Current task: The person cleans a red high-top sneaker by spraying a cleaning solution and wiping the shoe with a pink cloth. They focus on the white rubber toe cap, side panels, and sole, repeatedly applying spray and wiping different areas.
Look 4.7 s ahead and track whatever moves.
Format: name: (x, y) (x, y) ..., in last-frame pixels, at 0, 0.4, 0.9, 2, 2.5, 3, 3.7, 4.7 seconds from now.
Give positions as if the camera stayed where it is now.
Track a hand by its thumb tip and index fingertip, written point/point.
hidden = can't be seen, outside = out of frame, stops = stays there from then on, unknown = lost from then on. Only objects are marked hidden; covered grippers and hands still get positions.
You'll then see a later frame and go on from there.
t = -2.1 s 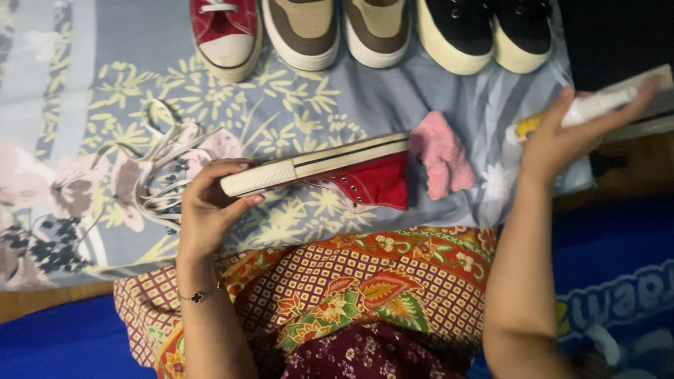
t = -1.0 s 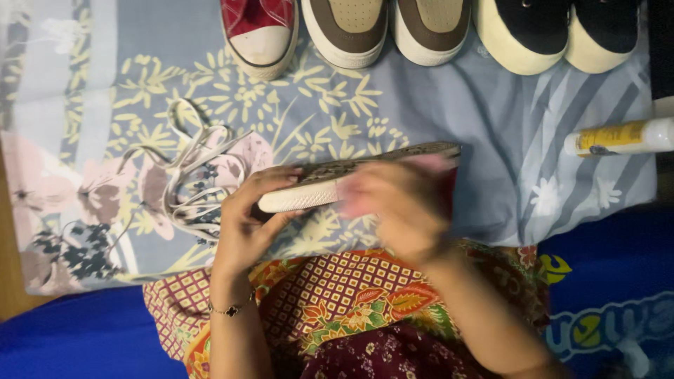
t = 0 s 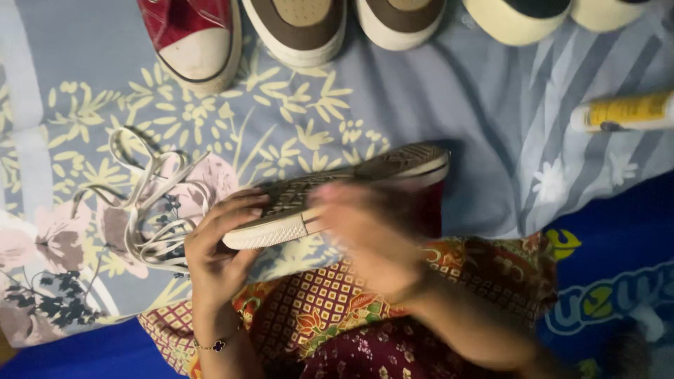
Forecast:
unlaced red high-top sneaker: (311, 205) (336, 210) (349, 197) (330, 222) (330, 216) (325, 234) (347, 222) (341, 210)
pink cloth: (358, 195) (405, 194) (279, 241) (401, 198) (290, 239) (253, 256) (307, 233) (410, 192)
left hand: (268, 241)/(257, 215) (268, 246)/(261, 222) (263, 250)/(255, 222) (272, 250)/(256, 221) (266, 256)/(246, 224) (266, 254)/(247, 230) (264, 261)/(246, 230) (284, 247)/(268, 215)
right hand: (335, 235)/(328, 224) (389, 183)/(378, 172) (272, 264)/(267, 250) (424, 191)/(405, 182) (286, 260)/(271, 250) (249, 269)/(230, 264) (307, 242)/(297, 242) (443, 186)/(424, 176)

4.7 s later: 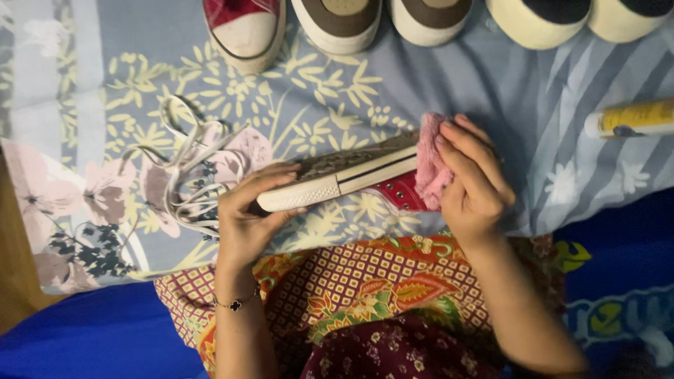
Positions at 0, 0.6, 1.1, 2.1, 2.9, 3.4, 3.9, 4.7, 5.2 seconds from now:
unlaced red high-top sneaker: (363, 177) (363, 170) (402, 159) (365, 248) (340, 213) (376, 214) (390, 222) (371, 195) (365, 196)
pink cloth: (432, 161) (418, 156) (326, 188) (423, 225) (493, 207) stops
white and yellow spray bottle: (636, 120) (636, 120) (636, 120) (636, 120) (628, 91) (596, 181) (609, 215) (509, 152) (485, 152)
left hand: (307, 210)/(295, 175) (306, 205)/(296, 173) (304, 203)/(293, 169) (386, 264)/(368, 222) (290, 221)/(242, 183) (415, 200)/(369, 154) (446, 228)/(402, 177) (431, 182)/(363, 109) (425, 172)/(357, 82)
right hand: (465, 153)/(447, 143) (431, 156)/(429, 141) (343, 191)/(327, 180) (445, 220)/(423, 203) (636, 71)/(661, 71) (618, 164)/(654, 55) (530, 203)/(664, 188) (498, 118)/(506, 168) (470, 106)/(488, 158)

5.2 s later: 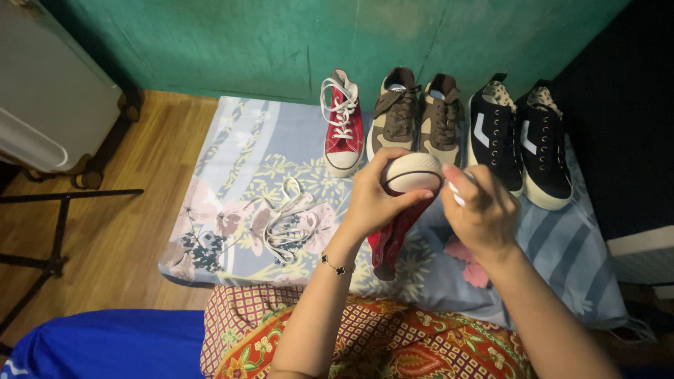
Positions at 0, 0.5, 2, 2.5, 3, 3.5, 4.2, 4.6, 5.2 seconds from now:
unlaced red high-top sneaker: (401, 205) (402, 199) (391, 251) (363, 236) (364, 215) (371, 207) (372, 209) stops
pink cloth: (467, 261) (467, 261) (464, 262) (400, 200) (396, 220) (398, 237) (398, 237) (397, 236) (397, 216)
white and yellow spray bottle: (457, 193) (463, 196) (560, 239) stops
left hand: (431, 194)/(409, 154) (427, 196)/(406, 157) (403, 261)/(410, 208) (414, 247)/(384, 192) (406, 229)/(379, 183) (399, 226)/(378, 182) (399, 228)/(374, 188) (397, 229)/(372, 189) (397, 233)/(369, 198)
right hand: (451, 176)/(450, 168) (452, 178)/(457, 173) (480, 267)/(478, 254) (416, 204)/(405, 189) (413, 207)/(403, 193) (409, 207)/(402, 194) (413, 209)/(404, 197) (409, 204)/(400, 190) (411, 196)/(413, 185)

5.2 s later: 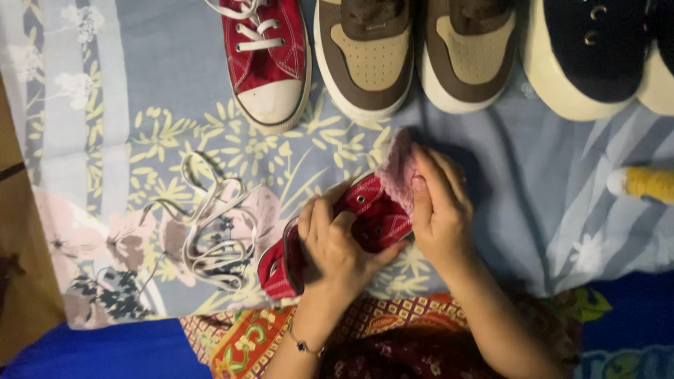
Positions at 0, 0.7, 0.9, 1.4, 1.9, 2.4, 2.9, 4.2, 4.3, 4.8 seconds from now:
unlaced red high-top sneaker: (353, 226) (432, 297) (443, 329) (461, 338) (479, 322) (432, 315) (401, 323) (351, 219) (392, 206) (358, 230)
pink cloth: (400, 172) (549, 244) (556, 280) (553, 309) (557, 264) outside (431, 354) (348, 260) (324, 278) (412, 237)
left hand: (403, 240)/(348, 212) (498, 306)/(402, 238) (498, 362)/(449, 278) (519, 356)/(489, 301) (516, 341)/(483, 291) (483, 319)/(460, 275) (454, 313)/(435, 270) (302, 261)/(274, 249) (303, 253)/(278, 240) (300, 266)/(271, 250)
right hand: (420, 176)/(421, 152) (530, 254)/(526, 240) (545, 294)/(528, 272) (563, 298)/(562, 263) (548, 277)/(528, 256) outside (489, 361)/(473, 349) (351, 264)/(335, 256) (307, 305)/(287, 290) (434, 220)/(419, 206)

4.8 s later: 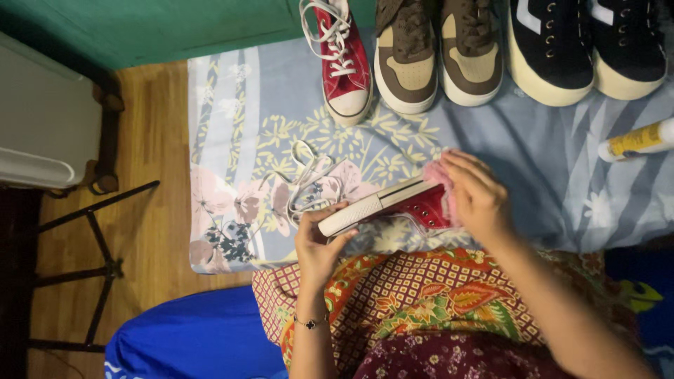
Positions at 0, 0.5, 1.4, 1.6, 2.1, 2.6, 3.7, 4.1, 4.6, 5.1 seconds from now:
unlaced red high-top sneaker: (400, 203) (413, 191) (465, 174) (470, 209) (474, 180) (466, 180) (431, 168) (415, 193) (386, 189) (371, 188)
pink cloth: (441, 184) (379, 204) (511, 171) (491, 163) (518, 175) (509, 175) (502, 169) (435, 176) (431, 175) (444, 201)
left hand: (355, 234)/(334, 217) (355, 232)/(334, 216) (492, 180)/(478, 143) (502, 178)/(494, 144) (503, 188)/(491, 150) (492, 193)/(478, 155) (489, 202)/(426, 130) (472, 206)/(435, 154) (479, 204)/(438, 156) (467, 206)/(403, 163)
right hand: (456, 171)/(444, 157) (393, 211)/(374, 206) (531, 149)/(524, 130) (514, 168)/(500, 157) (541, 161)/(526, 141) (529, 158)/(518, 136) (503, 176)/(497, 160) (444, 151)/(421, 144) (441, 185)/(445, 160) (440, 221)/(451, 167)

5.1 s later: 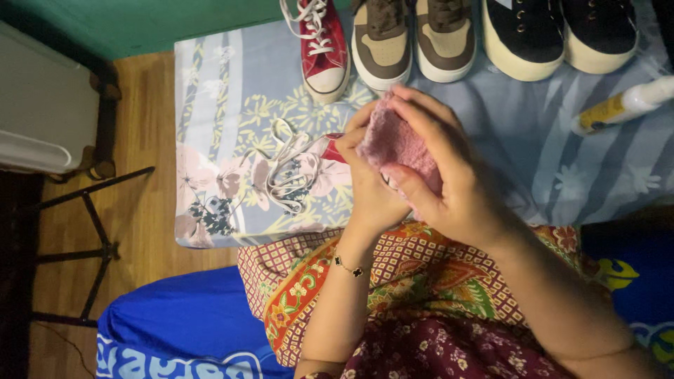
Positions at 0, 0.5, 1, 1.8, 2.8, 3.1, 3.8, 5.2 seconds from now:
unlaced red high-top sneaker: (339, 148) (387, 148) (407, 153) (384, 148) (384, 134) (356, 140) (341, 144) (365, 147)
pink cloth: (398, 147) (415, 134) (439, 118) (362, 182) (333, 148) (304, 162) (307, 166) (310, 173)
left hand: (433, 164)/(370, 121) (442, 158)/(376, 131) (466, 181)/(423, 137) (324, 182)/(320, 148) (318, 190)/(277, 144) (322, 176)/(277, 129) (327, 205)/(289, 152) (315, 185)/(305, 169)
right hand: (395, 169)/(403, 111) (418, 130)/(412, 88) (433, 103)/(423, 105) (374, 186)/(375, 172) (335, 146)/(329, 129) (307, 172)/(298, 159) (346, 169)/(329, 124) (337, 180)/(342, 133)

